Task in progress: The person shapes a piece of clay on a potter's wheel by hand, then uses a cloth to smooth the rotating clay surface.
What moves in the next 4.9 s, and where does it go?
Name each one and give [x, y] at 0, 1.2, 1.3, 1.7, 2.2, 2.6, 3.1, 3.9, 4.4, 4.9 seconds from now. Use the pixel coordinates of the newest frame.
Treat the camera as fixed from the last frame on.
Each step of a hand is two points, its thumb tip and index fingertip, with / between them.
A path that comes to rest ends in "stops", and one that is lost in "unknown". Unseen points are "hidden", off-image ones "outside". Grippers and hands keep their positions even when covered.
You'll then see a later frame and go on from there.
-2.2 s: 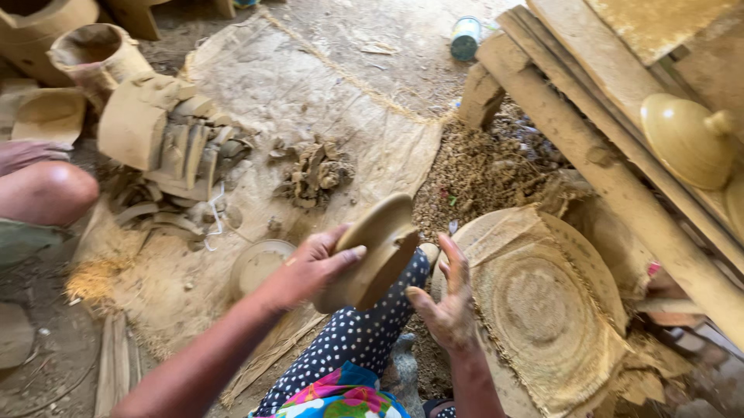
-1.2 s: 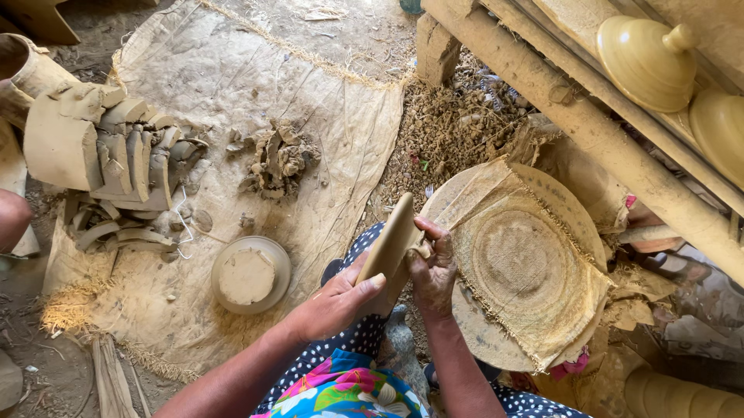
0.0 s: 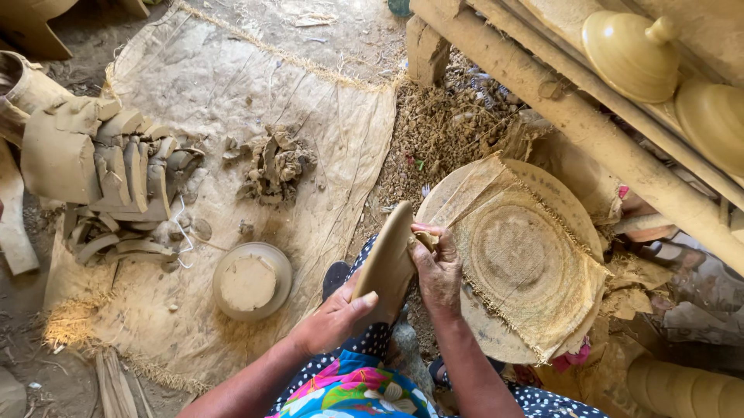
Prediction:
shallow bowl-shaped clay lid: [386, 265] [392, 263] [392, 262] [394, 265] [390, 261] [394, 261] [397, 261] [395, 265] [397, 265] [409, 258]
strip of excess clay: [425, 240] [436, 260] [438, 249] [438, 256] [417, 290] [442, 273] [448, 270] [435, 302] [445, 284] [451, 298]
left hand: [374, 297]/[382, 258] [384, 288]/[401, 265] [384, 290]/[401, 267] [387, 295]/[405, 270] [375, 268]/[403, 246] [383, 286]/[401, 259] [387, 294]/[400, 257] [385, 290]/[404, 266] [385, 297]/[404, 269] [392, 303]/[402, 241]
right hand: [412, 241]/[416, 224] [415, 255]/[420, 235] [420, 253]/[420, 234] [414, 255]/[422, 229] [396, 287]/[426, 231] [417, 260]/[418, 242] [421, 252]/[422, 234] [405, 277]/[425, 241] [386, 293]/[410, 256] [413, 284]/[440, 234]

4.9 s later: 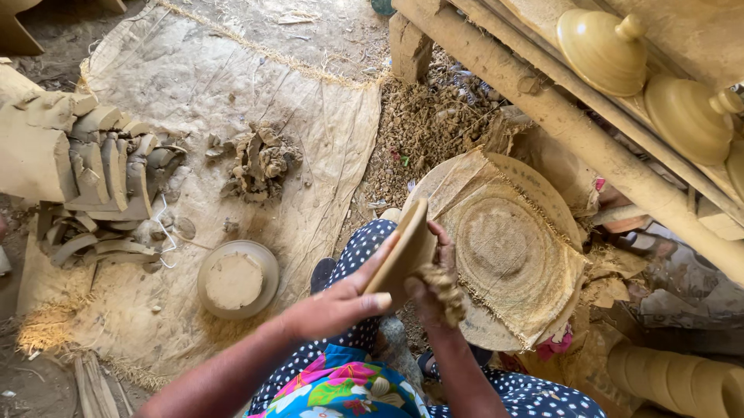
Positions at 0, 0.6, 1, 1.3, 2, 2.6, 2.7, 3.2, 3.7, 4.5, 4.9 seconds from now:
shallow bowl-shaped clay lid: [401, 253] [385, 262] [389, 260] [394, 258] [388, 261] [390, 267] [395, 263] [389, 263] [366, 271] [334, 258] [341, 267]
strip of excess clay: [443, 291] [442, 280] [449, 276] [448, 276] [453, 287] [441, 282] [444, 286] [450, 290] [453, 246] hidden hidden
left hand: [386, 298]/[394, 236] [378, 293]/[395, 268] [383, 297]/[397, 263] [385, 305]/[395, 255] [383, 300]/[395, 263] [385, 309]/[396, 265] [385, 309]/[391, 245] [382, 305]/[396, 271] [347, 320]/[365, 285] [292, 256]/[338, 249] [298, 260]/[338, 250]
right hand: [406, 279]/[431, 228] [414, 253]/[415, 228] [417, 249]/[416, 236] [408, 273]/[408, 254] [414, 266]/[419, 238] [400, 283]/[417, 231] [401, 289]/[424, 230] [399, 266]/[407, 246] [420, 226]/[417, 224] [379, 180]/[372, 149] [372, 300]/[374, 260]

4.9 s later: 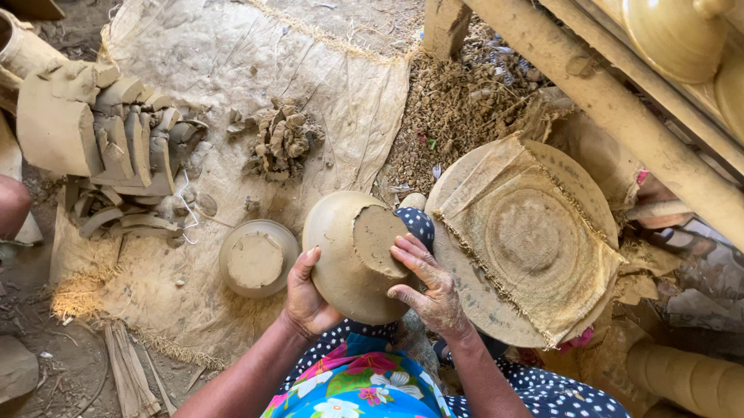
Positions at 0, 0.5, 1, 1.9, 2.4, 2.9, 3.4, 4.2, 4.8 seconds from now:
shallow bowl-shaped clay lid: [359, 257] [375, 254] [406, 242] [377, 266] [356, 268] [354, 262] stops
left hand: [315, 249]/[356, 238] [334, 272]/[381, 252] [378, 276]/[421, 256] [288, 249]/[345, 230] [289, 251]/[332, 235] [292, 248]/[336, 233] [280, 239]/[327, 226] stops
right hand: [390, 291]/[394, 251] [408, 276]/[412, 257] [446, 264]/[448, 240] [459, 296]/[462, 281] [414, 283]/[416, 276] [411, 281]/[414, 272] [459, 264]/[453, 254] [400, 280]/[409, 254] [405, 283]/[406, 260]

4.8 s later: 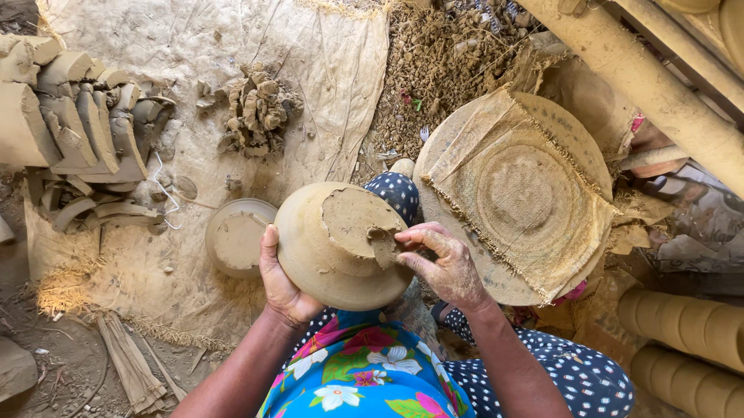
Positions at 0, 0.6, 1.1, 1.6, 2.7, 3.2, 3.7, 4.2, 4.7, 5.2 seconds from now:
shallow bowl-shaped clay lid: [344, 246] [344, 246] [343, 244] [348, 247] [345, 246] [347, 248] [359, 255] [371, 239] [388, 227] [408, 239]
left hand: [268, 228]/[320, 210] [268, 228]/[321, 210] [268, 227]/[318, 208] [275, 232]/[327, 213] [270, 228]/[320, 209] [271, 232]/[322, 213] [292, 244]/[344, 226] [315, 236]/[366, 218] [334, 239]/[386, 218] [310, 226]/[390, 213]
right hand: [402, 262]/[402, 239] [402, 264]/[403, 233] [412, 252]/[410, 242] [427, 233]/[419, 225] [408, 270]/[400, 254] [397, 304]/[402, 256] [388, 307]/[394, 234] [403, 281]/[417, 224] [412, 273]/[441, 218] [457, 296]/[458, 236]

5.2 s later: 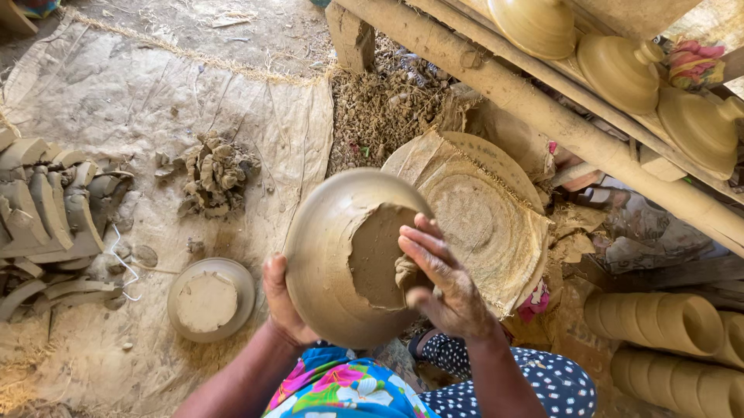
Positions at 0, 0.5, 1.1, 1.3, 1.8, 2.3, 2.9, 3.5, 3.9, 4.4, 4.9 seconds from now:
shallow bowl-shaped clay lid: [359, 257] [366, 264] [367, 252] [368, 248] [376, 253] [377, 256] [374, 246] [386, 252] [380, 262] [379, 251] [376, 248]
left hand: [273, 257]/[344, 239] [301, 255]/[354, 239] [319, 263]/[373, 243] [324, 267]/[374, 245] [275, 256]/[354, 237] [318, 258]/[368, 234] [327, 265]/[373, 238] [309, 292]/[368, 261] [321, 258]/[374, 240] [326, 264]/[377, 241] [340, 272]/[383, 246]
right hand: [405, 298]/[398, 246] [396, 321]/[410, 247] [401, 269]/[414, 233] [393, 302]/[424, 240] [420, 284]/[417, 247] [411, 313]/[425, 243] [409, 267]/[422, 230] [448, 277]/[451, 242] [413, 281]/[422, 242] [414, 264]/[427, 233] [412, 271]/[425, 230]

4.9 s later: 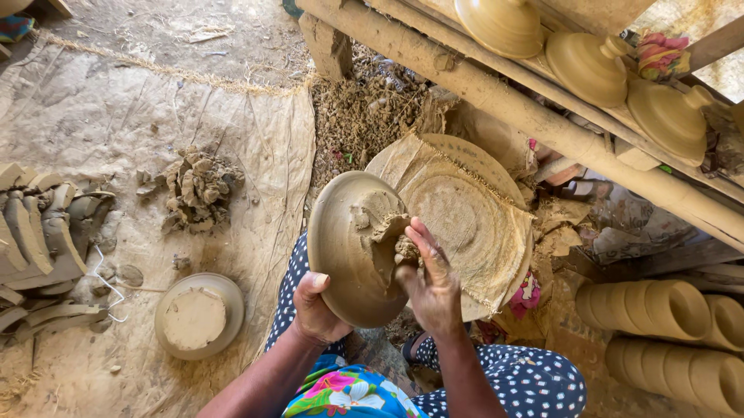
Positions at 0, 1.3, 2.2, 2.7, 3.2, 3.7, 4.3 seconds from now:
shallow bowl-shaped clay lid: [360, 250] [365, 254] [383, 251] [375, 268] [371, 260] [371, 256] [371, 273]
left hand: [324, 276]/[368, 248] [315, 267]/[372, 241] [348, 309]/[395, 266] [319, 264]/[378, 246] [324, 269]/[378, 243] [333, 276]/[388, 256] [329, 262]/[384, 250]
right hand: [397, 271]/[407, 229] [398, 264]/[415, 229] [441, 255]/[449, 227] [406, 291]/[417, 247] [401, 274]/[417, 236] [398, 272]/[417, 231] [384, 304]/[405, 241]

